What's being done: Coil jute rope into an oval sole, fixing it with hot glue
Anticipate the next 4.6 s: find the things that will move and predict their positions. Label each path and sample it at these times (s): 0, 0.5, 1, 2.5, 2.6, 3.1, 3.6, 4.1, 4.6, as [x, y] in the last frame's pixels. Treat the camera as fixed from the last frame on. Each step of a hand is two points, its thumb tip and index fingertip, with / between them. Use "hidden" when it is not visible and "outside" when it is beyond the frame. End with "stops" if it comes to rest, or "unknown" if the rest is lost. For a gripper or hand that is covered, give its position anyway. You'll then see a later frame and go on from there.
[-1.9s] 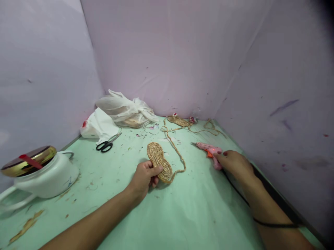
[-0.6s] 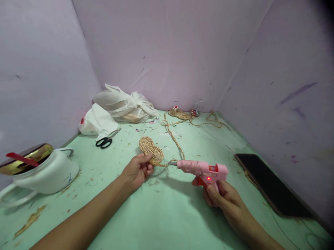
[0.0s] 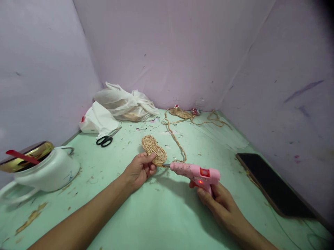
coiled jute rope sole: [154, 150] [154, 150] [154, 150] [157, 154] [159, 155] [147, 165] [149, 172] [149, 173] [155, 169]
pink hot glue gun: [198, 174] [199, 173] [202, 171] [204, 168] [204, 168] [209, 144] [204, 148] stops
left hand: [157, 155]/[151, 158] [158, 155]/[151, 157] [157, 156]/[151, 157] [161, 160]/[156, 162] [162, 162]/[157, 163] [151, 169]/[147, 176] [148, 173]/[158, 166] [144, 179]/[157, 175] [148, 175]/[160, 165]
right hand: [198, 188]/[192, 186] [198, 187]/[195, 189] [200, 183]/[197, 187] [204, 179]/[201, 184] [204, 180]/[199, 185] [207, 146]/[212, 157] [167, 174]/[163, 172] [164, 183]/[168, 184] [173, 173]/[184, 185]

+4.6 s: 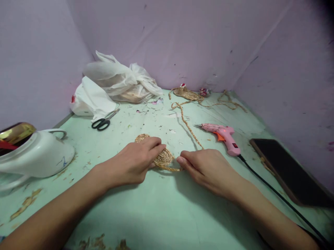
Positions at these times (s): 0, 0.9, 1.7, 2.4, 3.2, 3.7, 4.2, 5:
coiled jute rope sole: [158, 156] [160, 159] [160, 160] [161, 160] [161, 160] [161, 161] [162, 162] [164, 162]
left hand: [151, 161]/[164, 151] [153, 166]/[165, 156] [154, 165]/[166, 157] [154, 165]/[166, 157] [154, 165]/[166, 156] [154, 165]/[167, 158] [154, 164]/[168, 158] [156, 165]/[172, 153]
right hand: [179, 160]/[190, 172] [179, 162]/[182, 167] [182, 159]/[178, 161] [201, 143]/[202, 146] [181, 167]/[183, 169] [177, 157]/[178, 161] [175, 157]/[178, 157] [176, 153]/[175, 156]

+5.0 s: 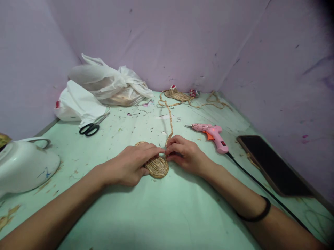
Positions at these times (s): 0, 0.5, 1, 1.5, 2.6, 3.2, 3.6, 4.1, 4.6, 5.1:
coiled jute rope sole: [156, 165] [155, 165] [155, 163] [155, 163] [159, 163] [159, 164] [159, 164] [150, 160] [155, 145] [141, 139]
left hand: [147, 169]/[164, 156] [147, 169]/[164, 153] [145, 169]/[163, 154] [145, 169]/[163, 152] [153, 170]/[163, 164] [154, 170]/[164, 162] [155, 171]/[162, 164] [145, 167]/[132, 177] [154, 154]/[149, 154] [152, 153]/[147, 149]
right hand: [167, 155]/[167, 158] [171, 158]/[166, 162] [161, 173]/[163, 164] [167, 163]/[165, 167] [170, 170]/[169, 162] [175, 168]/[169, 163] [164, 172]/[164, 156] [165, 165]/[165, 150] [167, 161]/[176, 142] [215, 127]/[222, 123]

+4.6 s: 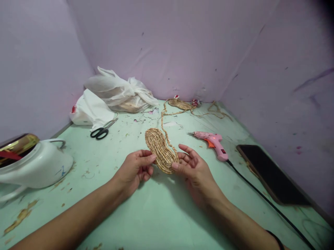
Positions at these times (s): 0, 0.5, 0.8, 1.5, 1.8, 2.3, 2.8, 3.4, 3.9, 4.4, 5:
coiled jute rope sole: [161, 150] [149, 144] [150, 145] [151, 144] [152, 146] [151, 145] [152, 145] [154, 148] [156, 150] [157, 152] [158, 153]
pink hot glue gun: [212, 140] [212, 140] [210, 139] [207, 133] [205, 148] [200, 153] [200, 154] [201, 153] [201, 152] [204, 151] [206, 149]
left hand: [161, 157]/[155, 158] [159, 157]/[153, 153] [159, 156]/[154, 154] [159, 158]/[155, 155] [159, 160]/[156, 157] [160, 161]/[156, 157] [159, 160]/[156, 156] [160, 164]/[158, 160] [161, 165]/[160, 162] [161, 167]/[160, 164] [161, 169]/[160, 164]
right hand: [172, 165]/[180, 148] [216, 136]/[222, 132] [213, 142]/[217, 144] [205, 150]/[198, 145] [206, 161]/[195, 158] [203, 165]/[197, 167] [203, 166]/[201, 169] [203, 165]/[200, 165] [203, 165]/[196, 162] [204, 164]/[200, 164] [205, 163]/[206, 167]

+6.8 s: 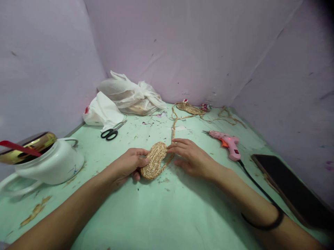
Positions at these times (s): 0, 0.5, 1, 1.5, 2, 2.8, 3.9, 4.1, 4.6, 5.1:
coiled jute rope sole: [154, 160] [167, 171] [169, 170] [169, 170] [171, 169] [173, 168] [173, 167] [173, 167] [175, 169] [171, 171]
left hand: [154, 162]/[156, 158] [160, 170]/[161, 162] [160, 182]/[165, 181] [162, 189]/[162, 185] [167, 184]/[161, 184] [171, 179]/[165, 173] [172, 177]/[167, 172] [172, 176]/[167, 172] [173, 179]/[171, 174] [166, 170]/[169, 167]
right hand: [177, 159]/[166, 154] [187, 185]/[187, 189] [187, 182]/[186, 190] [177, 177]/[185, 187] [179, 176]/[183, 184] [182, 178]/[187, 174] [185, 176]/[185, 178] [184, 170]/[187, 175] [186, 174]/[189, 175] [179, 178]/[174, 180]

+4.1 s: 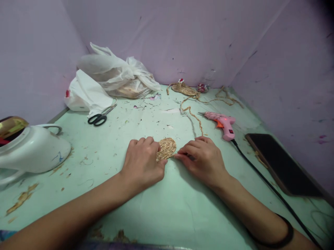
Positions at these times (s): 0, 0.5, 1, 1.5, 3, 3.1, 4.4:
left hand: [164, 158]/[159, 155] [165, 161]/[162, 156] [157, 153]/[161, 150] [159, 162]/[163, 157] [160, 159]/[159, 160] [160, 159]/[159, 161] [158, 155]/[161, 161]
right hand: [176, 152]/[179, 156] [178, 155]/[181, 157] [170, 160]/[165, 162] [170, 160]/[168, 160] [168, 159]/[163, 164] [168, 159]/[162, 163] [166, 156]/[161, 159]

